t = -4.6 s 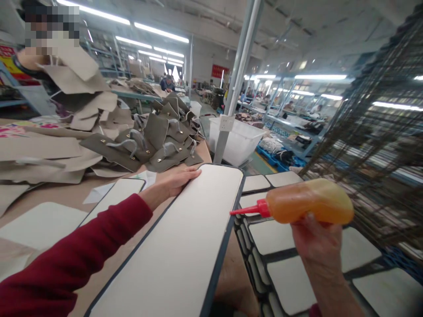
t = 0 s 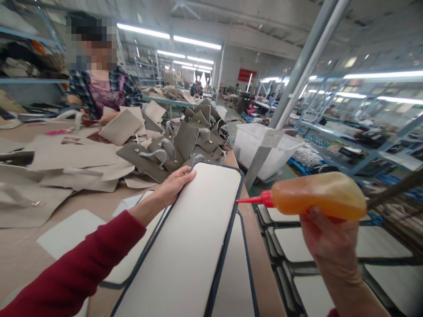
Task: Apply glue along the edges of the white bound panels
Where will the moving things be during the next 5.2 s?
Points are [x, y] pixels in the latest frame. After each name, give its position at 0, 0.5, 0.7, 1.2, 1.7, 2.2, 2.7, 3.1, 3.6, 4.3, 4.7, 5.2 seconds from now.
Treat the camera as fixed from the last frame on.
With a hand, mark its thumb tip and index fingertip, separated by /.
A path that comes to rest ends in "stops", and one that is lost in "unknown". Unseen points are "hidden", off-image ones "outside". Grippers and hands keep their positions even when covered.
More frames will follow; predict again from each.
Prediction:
white panel with dark binding: [190, 240] [193, 242] [193, 242] [187, 234] [202, 282] [198, 264] [190, 245] [188, 237] [189, 216] [202, 219] [199, 223] [204, 224]
amber glue bottle with red nozzle: [313, 196] [318, 226] [315, 250] outside hidden hidden hidden hidden outside [241, 271] [239, 248] [230, 250]
left hand: [200, 173]/[193, 175] [203, 172]/[197, 175] [202, 171]/[194, 174] [183, 169]/[175, 173] [195, 192]/[188, 198] [166, 198]/[164, 200] [158, 191]/[156, 190] [152, 190]/[152, 187] [146, 187]/[147, 183] [158, 222]/[168, 214] [157, 232]/[165, 219] [198, 215]/[200, 197]
right hand: [306, 204]/[323, 191] [313, 237]/[331, 214] [311, 265]/[324, 236] outside unknown

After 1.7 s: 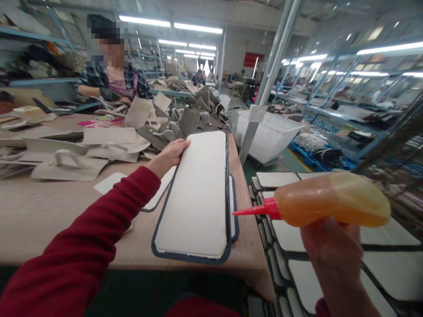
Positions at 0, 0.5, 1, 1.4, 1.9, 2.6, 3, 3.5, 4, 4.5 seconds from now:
white panel with dark binding: [198, 191] [197, 188] [192, 182] [191, 179] [192, 170] [201, 175] [200, 176] [202, 171] [189, 175] [159, 184]
amber glue bottle with red nozzle: [327, 200] [338, 241] [291, 223] [281, 213] [254, 199] [224, 192] [226, 187] [218, 184] [235, 178] [263, 166]
left hand: [192, 142]/[188, 143] [175, 149]/[174, 148] [170, 147]/[169, 146] [166, 148]/[166, 146] [162, 149]/[162, 147] [171, 175]/[177, 172] [170, 180]/[176, 174] [197, 166]/[199, 156] [201, 162]/[207, 163] [178, 169]/[189, 173]
right hand: [321, 208]/[329, 194] [328, 242]/[351, 232] [278, 225]/[302, 222] [272, 214]/[295, 212] [250, 199]/[264, 194] [225, 194]/[228, 191] [227, 187]/[230, 186] [221, 186]/[222, 187] unknown

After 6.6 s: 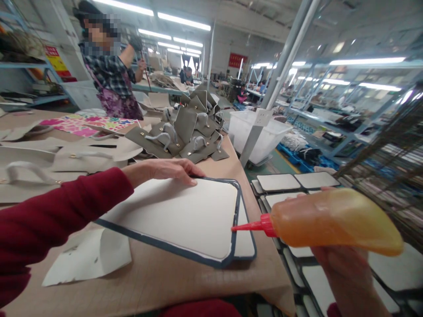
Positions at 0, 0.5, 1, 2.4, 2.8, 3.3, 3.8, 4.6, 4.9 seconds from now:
white panel with dark binding: [175, 214] [173, 207] [176, 202] [187, 212] [185, 212] [186, 216] [188, 218] [197, 205] [198, 202]
amber glue bottle with red nozzle: hidden hidden [329, 224] [314, 205] [302, 202] [295, 203] [292, 210] [293, 214] [288, 215]
left hand: [198, 189]/[209, 187] [197, 181]/[209, 180] [195, 177]/[206, 176] [201, 176]/[208, 172] [201, 174]/[205, 174] [202, 174]/[205, 175] [203, 173]/[205, 173] [205, 168]/[205, 168] [204, 168]/[204, 167]

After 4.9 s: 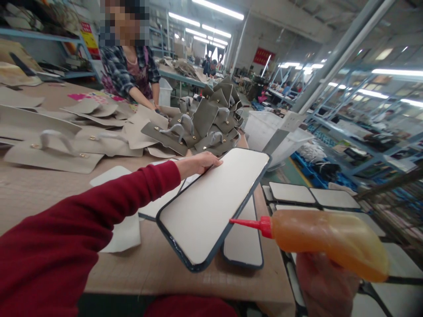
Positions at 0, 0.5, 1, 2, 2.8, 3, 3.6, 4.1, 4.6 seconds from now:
white panel with dark binding: [215, 201] [215, 194] [211, 190] [210, 199] [235, 191] [226, 216] [256, 253] [257, 262] [250, 257]
amber glue bottle with red nozzle: [324, 238] [315, 245] [343, 234] [408, 218] outside outside outside outside outside
left hand: [226, 166]/[226, 165] [225, 161]/[223, 160] [227, 154]/[219, 154] [228, 164]/[228, 162] [228, 173]/[231, 173] [240, 183]/[242, 174] [267, 214]/[261, 199] [276, 215]/[268, 203] [268, 203]/[263, 198]
right hand: [301, 238]/[314, 238] [301, 249]/[314, 237] [345, 240]/[346, 220] [387, 219]/outside unknown

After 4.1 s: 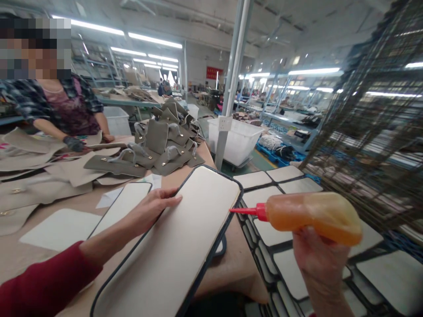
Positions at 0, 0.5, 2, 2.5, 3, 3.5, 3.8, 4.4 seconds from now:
white panel with dark binding: [177, 241] [176, 241] [176, 217] [176, 213] [174, 207] [173, 207] [172, 205] [178, 216]
amber glue bottle with red nozzle: [309, 216] [286, 214] [252, 219] [244, 227] [249, 237] [245, 227] [242, 235] [231, 171]
left hand: [187, 199]/[191, 192] [185, 193]/[188, 190] [175, 180]/[176, 178] [174, 178]/[173, 177] [171, 175]/[167, 175] [170, 176]/[167, 175] [170, 174]/[164, 175] [183, 175]/[182, 175]
right hand: [301, 223]/[318, 211] [278, 221]/[295, 205] [243, 228]/[250, 220] [236, 236]/[248, 219] [242, 244]/[249, 232] [235, 235]/[244, 224] [232, 245]/[239, 239] [226, 177]/[246, 163]

